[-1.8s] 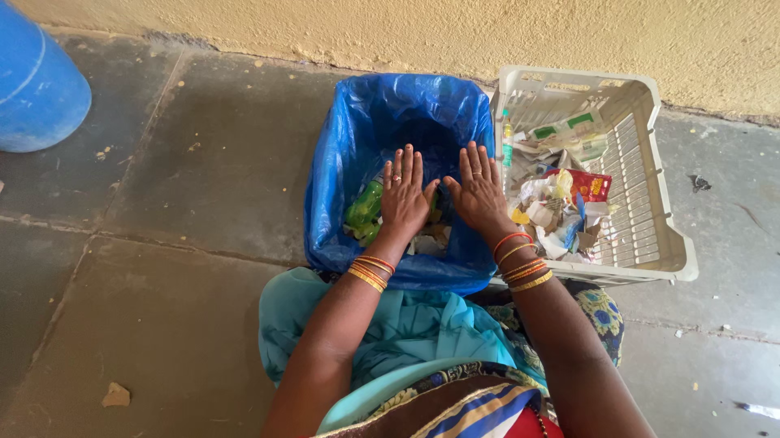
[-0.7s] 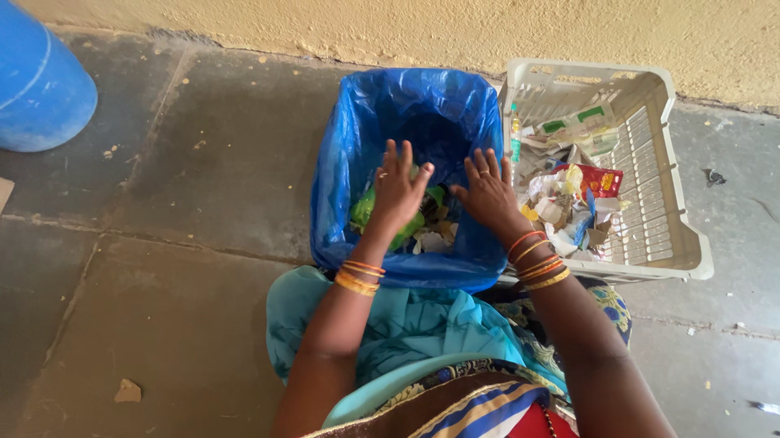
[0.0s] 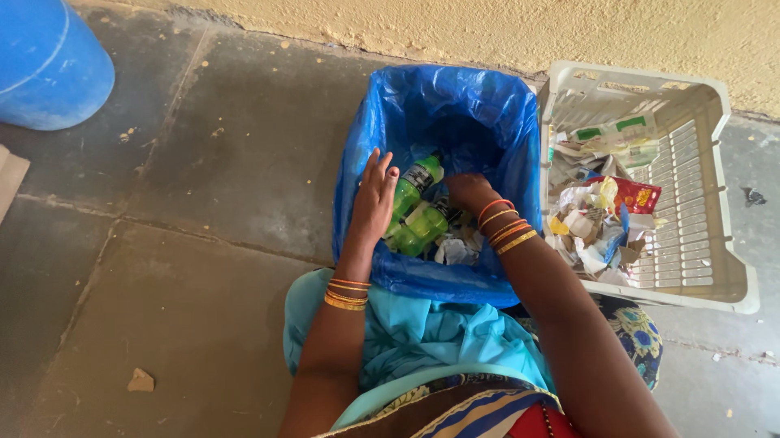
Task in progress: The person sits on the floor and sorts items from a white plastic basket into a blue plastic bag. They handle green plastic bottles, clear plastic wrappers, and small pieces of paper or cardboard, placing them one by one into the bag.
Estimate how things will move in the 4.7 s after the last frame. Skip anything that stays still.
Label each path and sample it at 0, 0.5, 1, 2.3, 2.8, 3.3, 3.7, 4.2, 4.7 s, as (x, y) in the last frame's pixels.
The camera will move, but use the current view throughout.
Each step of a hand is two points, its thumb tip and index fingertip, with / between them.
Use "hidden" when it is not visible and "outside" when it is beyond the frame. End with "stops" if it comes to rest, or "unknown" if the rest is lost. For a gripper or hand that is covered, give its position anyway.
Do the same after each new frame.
green plastic bottle with black cap: (414, 184) (414, 184) (414, 184) (387, 179) (379, 177) (341, 186) (396, 239) (534, 352) (528, 347)
green plastic bottle with black label: (422, 227) (422, 227) (422, 227) (422, 227) (418, 205) (531, 145) (566, 175) (651, 288) (606, 336)
left hand: (394, 171)/(388, 153) (399, 174)/(393, 158) (412, 187)/(398, 165) (411, 186)/(376, 157) (400, 187)/(355, 161) (370, 194)/(302, 168) (414, 270)/(385, 200) (530, 390)/(551, 318) (513, 361)/(540, 324)
right hand: (452, 197)/(446, 184) (454, 202)/(448, 193) (457, 207)/(458, 187) (426, 158)/(417, 138) (434, 219)/(431, 189) (516, 190)/(542, 140) (532, 225)/(561, 175) (684, 345)/(723, 298) (600, 349)/(612, 320)

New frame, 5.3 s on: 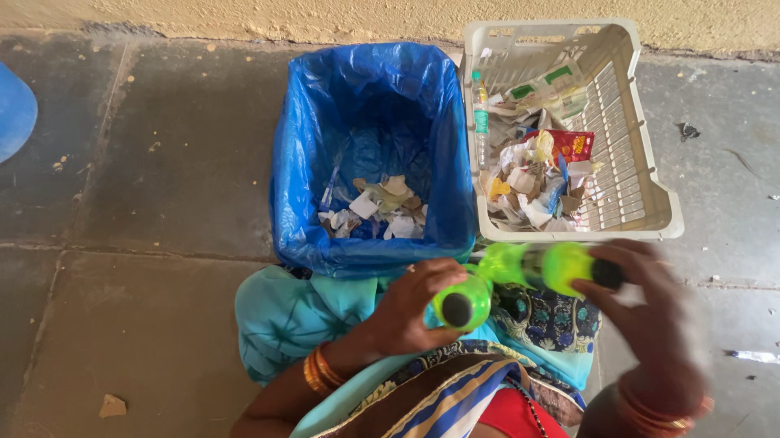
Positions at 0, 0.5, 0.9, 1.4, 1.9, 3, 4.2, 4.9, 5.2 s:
blue plastic bag: (374, 159) (374, 159) (374, 159) (374, 159) (374, 159) (372, 144) (577, 134) (556, 152) (569, 146)
green plastic bottle with black cap: (461, 302) (522, 189) (505, 213) stops
green plastic bottle with black label: (546, 266) (570, 176) (572, 209) stops
left hand: (464, 334)/(463, 275) (523, 204)/(559, 175) (432, 218)/(410, 176) (394, 239)/(378, 203) (388, 233)/(378, 238) (252, 125)/(253, 125) unknown
right hand: (580, 291)/(598, 256) (580, 203)/(593, 182) (479, 228)/(515, 178) (408, 242)/(419, 203) (404, 259)/(411, 217) (483, 166)/(481, 159) (617, 188)/(601, 169) (678, 205)/(680, 183) (732, 198)/(718, 167)

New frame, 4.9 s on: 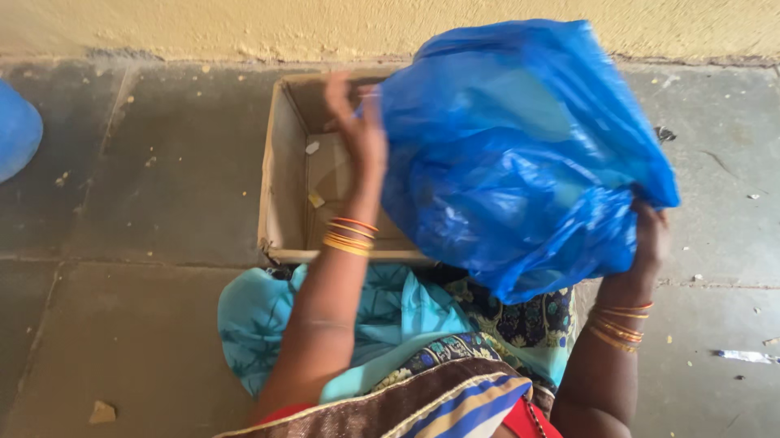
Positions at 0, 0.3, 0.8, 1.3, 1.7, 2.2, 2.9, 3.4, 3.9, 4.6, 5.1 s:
blue plastic bag: (524, 158) (528, 148) (580, 132) (591, 130) (589, 129) (414, 121) (357, 162) (372, 177) (382, 167) (378, 179) (374, 173)
left hand: (387, 100)/(362, 90) (377, 127)/(375, 117) outside outside/(468, 2) (414, 46)/(398, 51) (292, 63)/(291, 15) (299, 159)/(289, 125) (293, 92)/(290, 65) (289, 81)/(299, 48) (285, 103)/(296, 105) (281, 80)/(290, 77)
right hand: (634, 201)/(636, 181) (672, 188)/(659, 161) (734, 180)/(721, 167) (733, 177)/(720, 174) (777, 161)/(753, 145) (413, 170)/(380, 145) (384, 233)/(382, 192) (398, 177)/(390, 161) (466, 79)/(474, 55) (439, 89)/(443, 67) (419, 98)/(424, 68)

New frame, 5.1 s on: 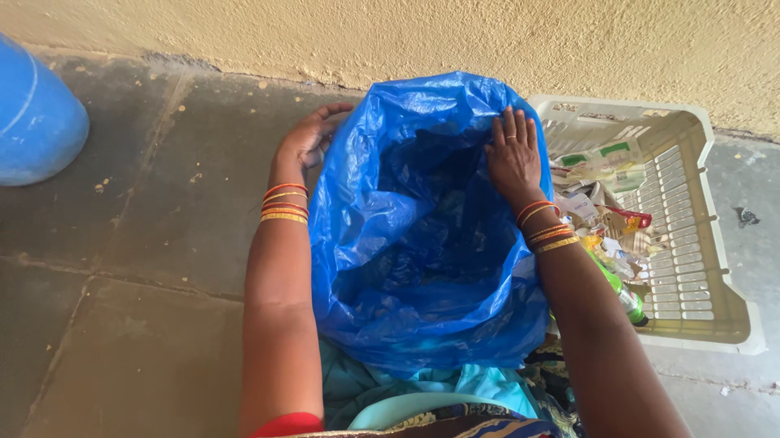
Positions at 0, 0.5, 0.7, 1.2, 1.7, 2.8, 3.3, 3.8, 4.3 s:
blue plastic bag: (429, 221) (433, 232) (432, 235) (414, 220) (425, 216) (441, 205) (424, 214) (411, 225) (415, 217)
left hand: (342, 114)/(350, 110) (336, 124)/(342, 126) (346, 139)/(345, 137) (339, 157)/(331, 128) (379, 331)/(378, 293) (341, 235)/(361, 227) (313, 283)/(312, 271) (300, 262)/(286, 242) (308, 255)/(306, 213)
right hand: (486, 145)/(497, 114) (486, 123)/(496, 130) (497, 112)/(499, 129) (458, 201)/(460, 172) (507, 340)/(492, 312) (541, 333)/(527, 321) (501, 364)/(492, 350) (511, 340)/(519, 317) (461, 326)/(493, 289)

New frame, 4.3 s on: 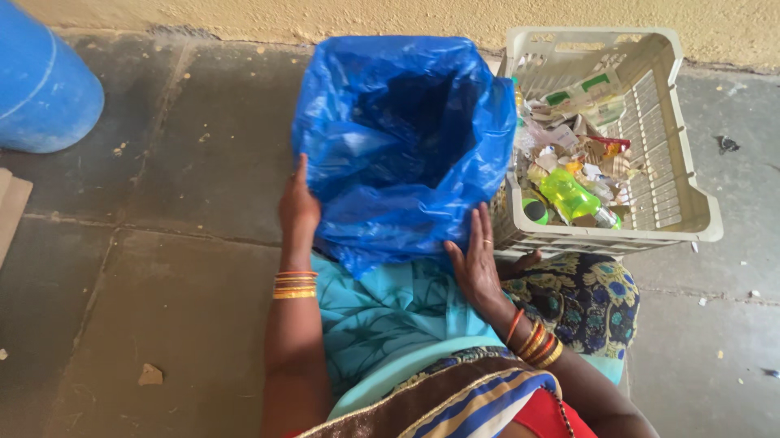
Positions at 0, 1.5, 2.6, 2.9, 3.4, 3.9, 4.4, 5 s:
blue plastic bag: (402, 148) (398, 156) (386, 142) (386, 133) (378, 131) stops
green plastic bottle with black cap: (534, 209) (534, 209) (534, 209) (520, 203) (563, 165) (387, 129) (347, 185) (340, 183)
green plastic bottle with black label: (576, 200) (576, 200) (576, 200) (576, 200) (576, 200) (576, 200) (576, 200) (552, 194)
left hand: (305, 193)/(301, 151) (379, 189)/(371, 176) (429, 243)/(414, 232) (437, 251)/(424, 231) (418, 217)/(414, 193) (245, 176)/(264, 167) (343, 173)/(337, 151) (340, 189)/(337, 168)
right hand: (446, 246)/(475, 209) (430, 225)/(445, 232) (499, 201)/(495, 186) (525, 214)/(515, 190) (594, 174)/(614, 144) (438, 153)/(448, 112) (350, 194)/(348, 171) (545, 194)/(552, 169)

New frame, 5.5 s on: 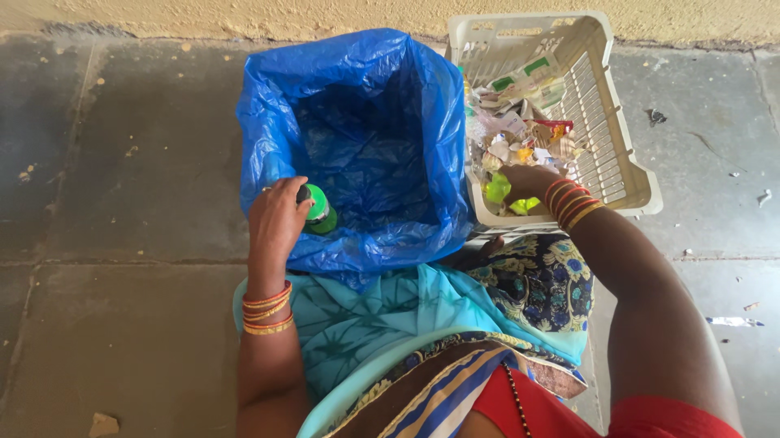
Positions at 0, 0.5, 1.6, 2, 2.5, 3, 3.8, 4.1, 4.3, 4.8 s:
green plastic bottle with black cap: (316, 207) (299, 203) (299, 203) (309, 199) (324, 203) hidden hidden hidden hidden hidden
green plastic bottle with black label: (509, 195) (586, 91) (368, 169) (344, 201) (342, 214) (339, 216) (340, 218) (337, 217) (338, 216) (341, 210)
clear bottle with teal cap and label: (471, 80) (471, 80) (471, 80) (471, 80) (471, 80) (471, 80) (462, 115) (459, 127) (467, 110) (550, 96)
white plastic basket: (548, 124) (548, 124) (548, 124) (548, 124) (548, 124) (548, 124) (548, 124) (535, 125) stops
left hand: (312, 200)/(302, 175) (376, 199)/(367, 169) (347, 182)/(323, 140) (313, 202)/(308, 185) (347, 213)/(342, 180) (334, 214)/(337, 201) (337, 215)/(340, 201) (334, 213)/(337, 200) (333, 209)/(337, 196) (345, 205)/(339, 184)
right hand: (506, 206)/(503, 171) (608, 86)/(652, 61) (363, 182)/(361, 141) (348, 210)/(346, 183) (342, 231)/(336, 196) (469, 87)/(470, 89) (457, 143)/(449, 135) (445, 122)/(449, 129) (466, 112)/(473, 96) (557, 113)/(632, 58)

